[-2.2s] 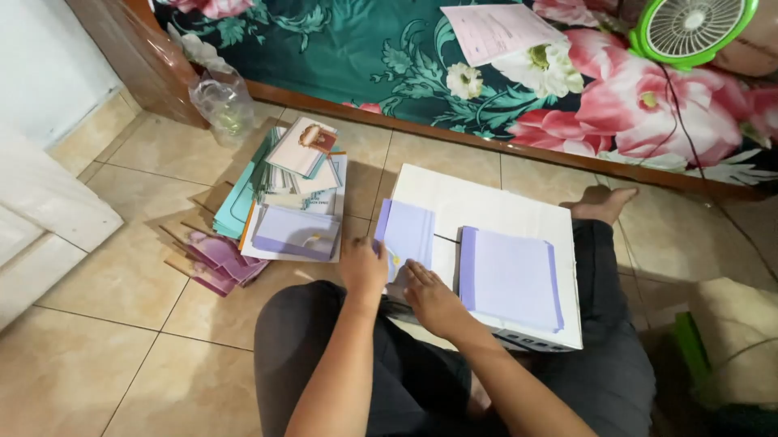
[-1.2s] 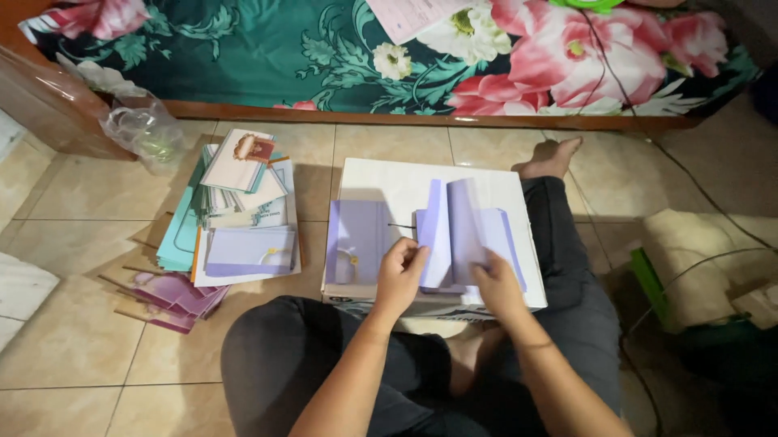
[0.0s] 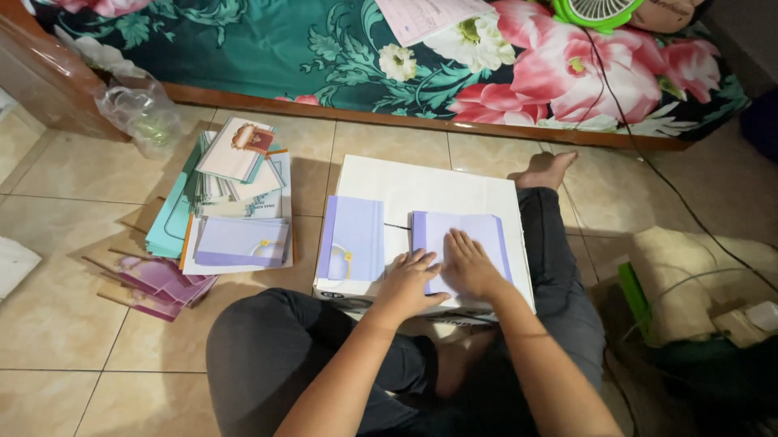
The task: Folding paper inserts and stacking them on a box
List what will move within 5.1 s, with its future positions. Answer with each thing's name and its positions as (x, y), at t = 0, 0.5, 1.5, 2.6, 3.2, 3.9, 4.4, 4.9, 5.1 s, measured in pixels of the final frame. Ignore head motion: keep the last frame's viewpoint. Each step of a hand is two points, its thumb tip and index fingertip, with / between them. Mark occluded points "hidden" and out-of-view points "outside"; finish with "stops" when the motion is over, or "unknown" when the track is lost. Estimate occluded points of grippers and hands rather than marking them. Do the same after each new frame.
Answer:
lavender folded paper insert: (353, 239) (353, 239) (353, 239) (364, 221) (454, 247) stops
left hand: (447, 296)/(442, 267) (449, 285)/(433, 259) (438, 281)/(430, 256) (353, 233)/(352, 234) (451, 272)/(444, 262) (448, 281)/(441, 260) (449, 294)/(448, 269) (449, 292)/(437, 255) (448, 291)/(433, 255)
right hand: (443, 267)/(451, 236) (450, 279)/(453, 249) (436, 238)/(450, 216) (354, 258)/(381, 239) (454, 279)/(457, 266) (498, 270)/(505, 264) (476, 280)/(482, 262) (451, 258)/(455, 230) (454, 283)/(456, 254)

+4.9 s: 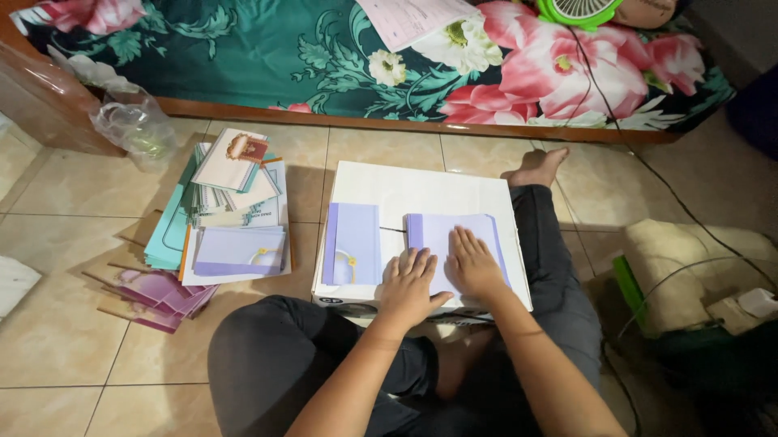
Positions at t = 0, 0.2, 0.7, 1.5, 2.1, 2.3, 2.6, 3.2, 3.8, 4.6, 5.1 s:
lavender folded paper insert: (353, 244) (353, 244) (353, 244) (353, 244) (353, 244) (346, 239) (353, 237) (461, 242) (455, 255) stops
left hand: (449, 294)/(437, 259) (449, 294)/(433, 258) (452, 292)/(426, 255) (444, 296)/(426, 255) (328, 247)/(325, 250) (336, 251)/(328, 242) (335, 246)/(329, 245) (420, 257)/(416, 256) (449, 293)/(442, 268) (436, 287)/(433, 260) (437, 287)/(430, 260)
right hand: (451, 260)/(454, 233) (454, 286)/(456, 257) (449, 263)/(452, 236) (451, 293)/(459, 267) (346, 292)/(347, 263) (349, 289)/(349, 261) (346, 287)/(353, 257) (494, 274)/(497, 265) (487, 285)/(495, 258) (448, 285)/(452, 254) (445, 269)/(450, 242)

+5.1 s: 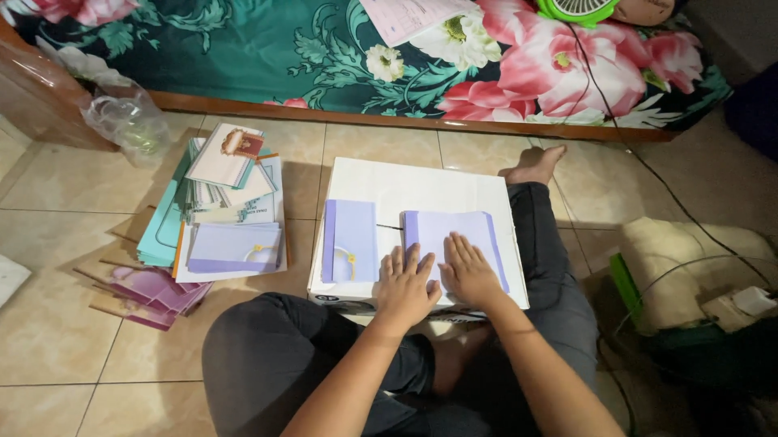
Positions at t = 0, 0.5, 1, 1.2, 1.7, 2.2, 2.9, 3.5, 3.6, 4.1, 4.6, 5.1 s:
lavender folded paper insert: (350, 242) (350, 242) (350, 242) (350, 242) (373, 223) (455, 248) stops
left hand: (436, 284)/(430, 256) (435, 284)/(432, 256) (376, 247)/(377, 234) (330, 249)/(323, 245) (359, 240)/(353, 238) (411, 257)/(406, 234) (445, 298)/(442, 266) (439, 293)/(438, 267) stops
right hand: (444, 266)/(449, 238) (441, 250)/(450, 226) (411, 273)/(411, 249) (367, 275)/(363, 251) (358, 268)/(380, 229) (488, 268)/(494, 263) (497, 269)/(500, 266) (441, 252)/(447, 226) (440, 243)/(451, 219) (441, 256)/(448, 229) (447, 292)/(452, 262) (442, 254)/(453, 228)

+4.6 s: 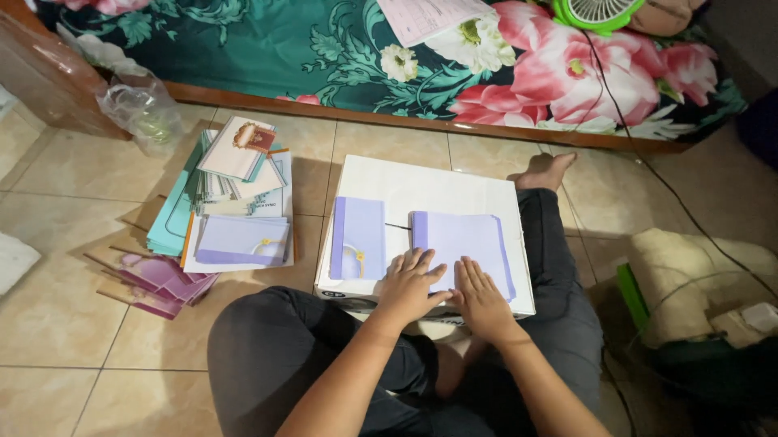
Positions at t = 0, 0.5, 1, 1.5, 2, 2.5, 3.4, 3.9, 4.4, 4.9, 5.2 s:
lavender folded paper insert: (357, 239) (357, 239) (357, 239) (335, 236) (346, 228) (408, 222) (459, 253) stops
left hand: (450, 294)/(446, 266) (449, 290)/(448, 264) (338, 238)/(329, 233) (338, 244)/(328, 235) (343, 243)/(333, 227) (393, 245)/(396, 240) (449, 296)/(444, 268) (448, 293)/(442, 267) (448, 293)/(443, 268) (448, 295)/(442, 270) (450, 295)/(437, 264)
right hand: (455, 293)/(459, 262) (450, 254)/(461, 229) (382, 267)/(380, 244) (350, 278)/(358, 246) (355, 282)/(359, 249) (387, 269)/(420, 225) (487, 283)/(505, 249) (447, 250)/(455, 225) (446, 242)/(455, 218) (445, 266)/(454, 237) (444, 241)/(455, 219)

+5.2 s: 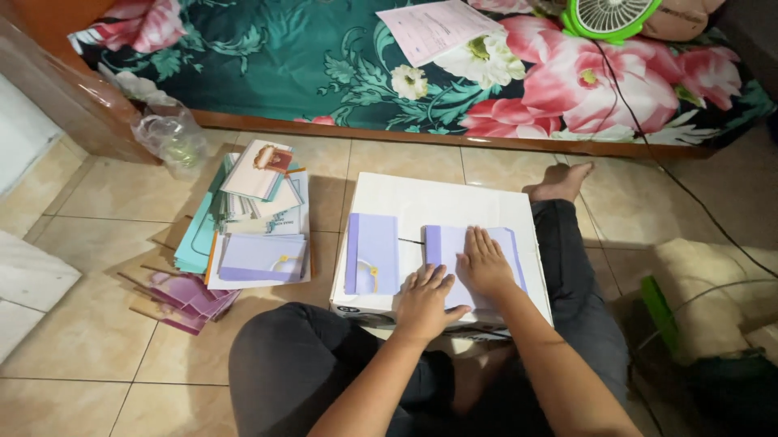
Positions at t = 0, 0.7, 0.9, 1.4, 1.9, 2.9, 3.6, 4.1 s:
lavender folded paper insert: (372, 254) (372, 254) (364, 244) (413, 237) (479, 268) (468, 263) stops
left hand: (466, 308)/(453, 277) (342, 263)/(338, 254) (349, 259)/(342, 253) (403, 258)/(403, 257) (441, 277)/(441, 260) (464, 308)/(454, 275) stops
right hand: (460, 254)/(471, 232) (381, 285)/(387, 258) (378, 289)/(388, 259) (418, 277)/(441, 237) (518, 288)/(538, 266) (464, 283)/(467, 255) (465, 290)/(467, 261) (454, 250)/(461, 226)

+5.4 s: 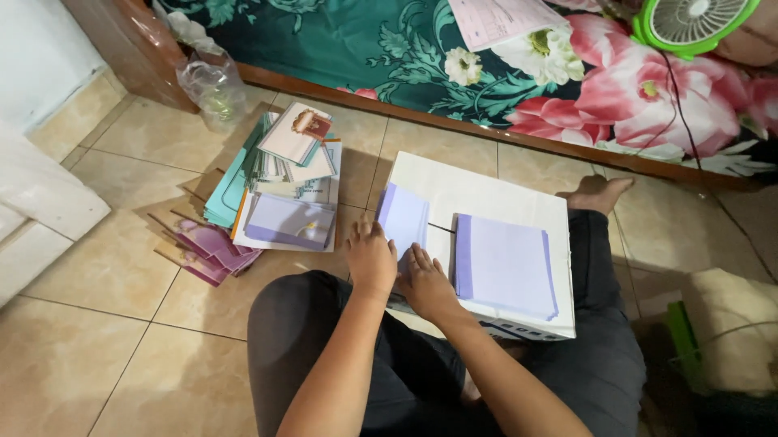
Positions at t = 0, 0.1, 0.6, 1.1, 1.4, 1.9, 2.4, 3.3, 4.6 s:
lavender folded paper insert: (402, 222) (400, 226) (400, 228) (403, 227) (408, 234) (441, 227) (506, 267) stops
left hand: (391, 243)/(374, 225) (395, 247)/(381, 233) (382, 238)/(366, 227) (385, 240)/(376, 231) (387, 234)/(374, 230) (430, 241)/(430, 239) (477, 277)/(481, 256) (490, 304)/(484, 276) (490, 303)/(482, 272)
right hand: (399, 280)/(412, 253) (401, 282)/(410, 251) (399, 277)/(400, 251) (401, 281)/(413, 253) (404, 271)/(418, 249) (424, 263)/(444, 247) (535, 299)/(554, 279) (495, 265)/(503, 240) (493, 245)/(506, 225)

